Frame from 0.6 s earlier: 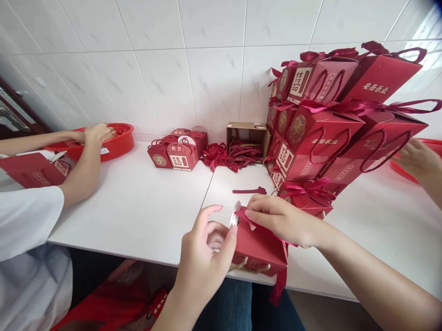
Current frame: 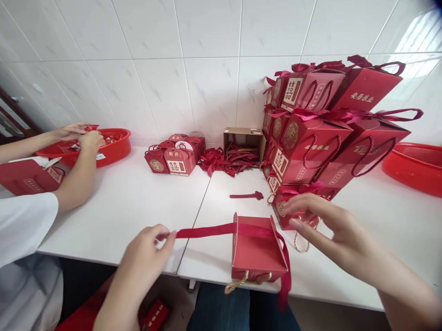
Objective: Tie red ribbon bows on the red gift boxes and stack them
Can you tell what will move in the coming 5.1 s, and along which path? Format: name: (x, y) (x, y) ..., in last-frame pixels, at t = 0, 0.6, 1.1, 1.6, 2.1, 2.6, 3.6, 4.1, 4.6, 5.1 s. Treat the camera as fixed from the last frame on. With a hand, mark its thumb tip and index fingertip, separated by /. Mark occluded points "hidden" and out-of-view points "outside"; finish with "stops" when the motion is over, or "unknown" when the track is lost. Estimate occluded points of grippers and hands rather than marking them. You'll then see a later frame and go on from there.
red gift box with gold rope handle and square emblem: (258, 249) (254, 260) (254, 259) (257, 260) (256, 261) (257, 258) (258, 262) (272, 290) (291, 323) (285, 330)
red satin ribbon: (238, 229) (256, 244) (254, 247) (255, 247) (254, 251) (256, 244) (252, 243) (265, 251) (274, 264) (271, 201)
left hand: (180, 230)/(172, 238) (232, 234)/(225, 250) (218, 244)/(197, 261) (217, 237)/(194, 257) (221, 241)/(207, 257) (215, 275)/(223, 282) (177, 232)/(183, 226) (197, 185)/(193, 180) (226, 164)/(227, 171) (272, 204)/(275, 211)
right hand: (290, 224)/(284, 215) (279, 259)/(286, 260) (283, 242)/(290, 244) (295, 256)/(303, 259) (286, 248)/(296, 259) (298, 283)/(292, 303) (324, 238)/(322, 236) (339, 187)/(335, 184) (342, 152)/(333, 165) (283, 210)/(269, 206)

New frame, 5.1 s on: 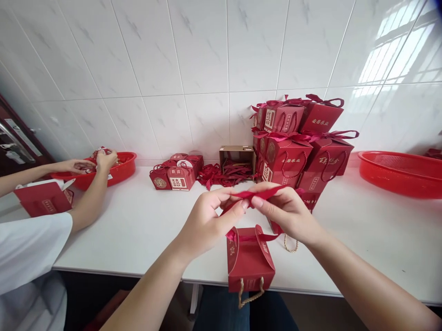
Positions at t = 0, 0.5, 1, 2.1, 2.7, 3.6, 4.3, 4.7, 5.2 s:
red gift box with gold rope handle and square emblem: (250, 260) (245, 257) (252, 257) (253, 258) (260, 273) (257, 263) (256, 260) stops
red satin ribbon: (247, 199) (242, 221) (249, 242) (250, 247) (257, 251) (255, 249) (252, 247) stops
left hand: (248, 200)/(253, 206) (239, 211)/(251, 223) (174, 265)/(172, 254) unknown
right hand: (253, 203)/(245, 201) (256, 215)/(239, 212) (321, 246)/(321, 252) (283, 253)/(301, 261) (255, 255)/(259, 263) (263, 259)/(268, 256) (269, 249)/(276, 248) (272, 247)/(278, 248) (268, 235)/(271, 243)

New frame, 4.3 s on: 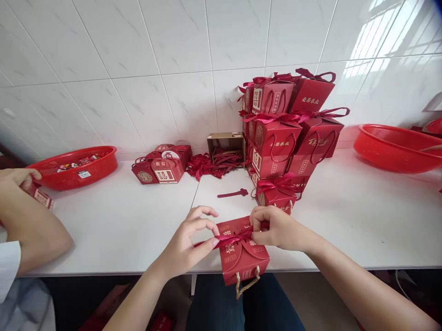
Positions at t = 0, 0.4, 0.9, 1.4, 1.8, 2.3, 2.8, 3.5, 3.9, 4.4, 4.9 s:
red gift box with gold rope handle and square emblem: (242, 251) (241, 250) (242, 248) (243, 248) (244, 249) (244, 250) (291, 269) (344, 132) (285, 102) (285, 100) (281, 102)
red satin ribbon: (238, 238) (237, 236) (238, 235) (240, 235) (240, 234) (241, 235) (293, 258) (363, 108) (284, 81) (281, 80) (278, 82)
left hand: (215, 237)/(218, 240) (222, 235)/(215, 246) (225, 233)/(217, 249) (228, 237)/(209, 251) (229, 236)/(213, 255) (226, 239)/(212, 259) (264, 271)/(265, 265) (241, 243)/(240, 231) (240, 244)/(241, 236) (238, 244)/(240, 237) (237, 245)/(240, 239)
right hand: (256, 238)/(262, 236) (259, 236)/(265, 236) (255, 224)/(257, 232) (264, 224)/(266, 229) (267, 219)/(269, 225) (275, 236)/(272, 237) unknown

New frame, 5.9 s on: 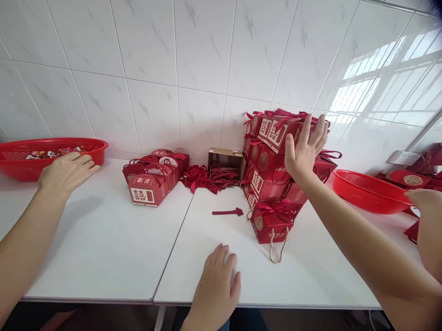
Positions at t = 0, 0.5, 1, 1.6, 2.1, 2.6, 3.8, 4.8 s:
red gift box with bow and round gold emblem: (271, 223) (273, 222) (299, 187) (332, 140) (327, 140) (329, 139) (326, 145) (326, 145)
left hand: (235, 272)/(237, 265) (236, 271)/(237, 261) (237, 269)/(237, 257) (235, 268)/(236, 256) (236, 268)/(237, 255) (236, 266)/(237, 255) (235, 269)/(237, 255) (212, 231)/(211, 223)
right hand: (288, 136)/(310, 113) (265, 234)/(289, 212) unknown

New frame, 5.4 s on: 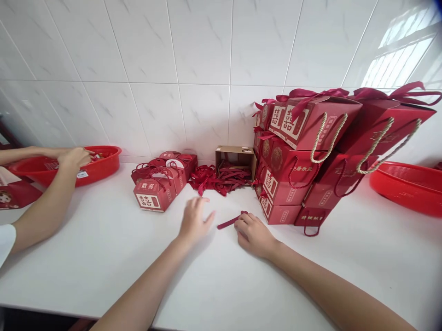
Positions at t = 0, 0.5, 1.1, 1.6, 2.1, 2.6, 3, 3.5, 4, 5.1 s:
red gift box with red cord handle: (153, 194) (153, 192) (194, 203) (196, 226) (196, 227) (210, 232) (219, 242) (227, 252) (227, 252) (221, 258)
red satin ribbon: hidden hidden hidden (222, 190) (242, 163) (285, 194) (289, 192) (292, 194) (277, 195) (254, 233)
left hand: (210, 210)/(207, 202) (166, 199)/(132, 192) (191, 217)/(176, 190) (181, 247)/(196, 206) (184, 251)/(196, 203) (210, 222)/(222, 209) (220, 219)/(230, 213) (199, 191)/(199, 184) (226, 208)/(220, 224) (215, 230)/(219, 227)
right hand: (243, 234)/(237, 233) (242, 233)/(234, 232) (242, 232)/(235, 230) (221, 196)/(220, 193) (254, 157)/(255, 157) (276, 169)/(278, 178) (273, 170)/(276, 181) (271, 178)/(271, 190) (266, 189)/(269, 199) (235, 216)/(246, 224)

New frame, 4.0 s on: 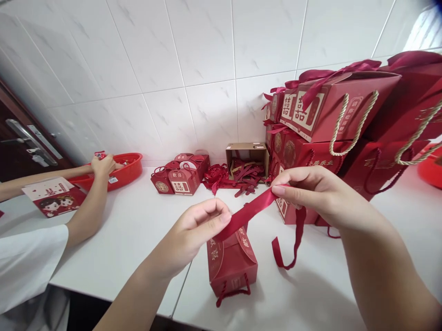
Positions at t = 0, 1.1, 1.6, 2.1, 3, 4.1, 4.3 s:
red satin ribbon: (287, 198) (264, 237) (264, 238) (265, 239) (267, 246) (299, 251) (258, 251)
left hand: (231, 213)/(225, 228) (224, 232)/(228, 230) (238, 241)/(242, 234) (238, 240)/(242, 233) (232, 230)/(238, 241) (205, 252)/(201, 247) (205, 250)/(202, 245)
right hand: (272, 192)/(278, 202) (243, 219)/(255, 227) (254, 221)/(267, 229) (255, 221)/(266, 230) (249, 230)/(262, 236) (310, 187)/(299, 213) (238, 217)/(244, 235)

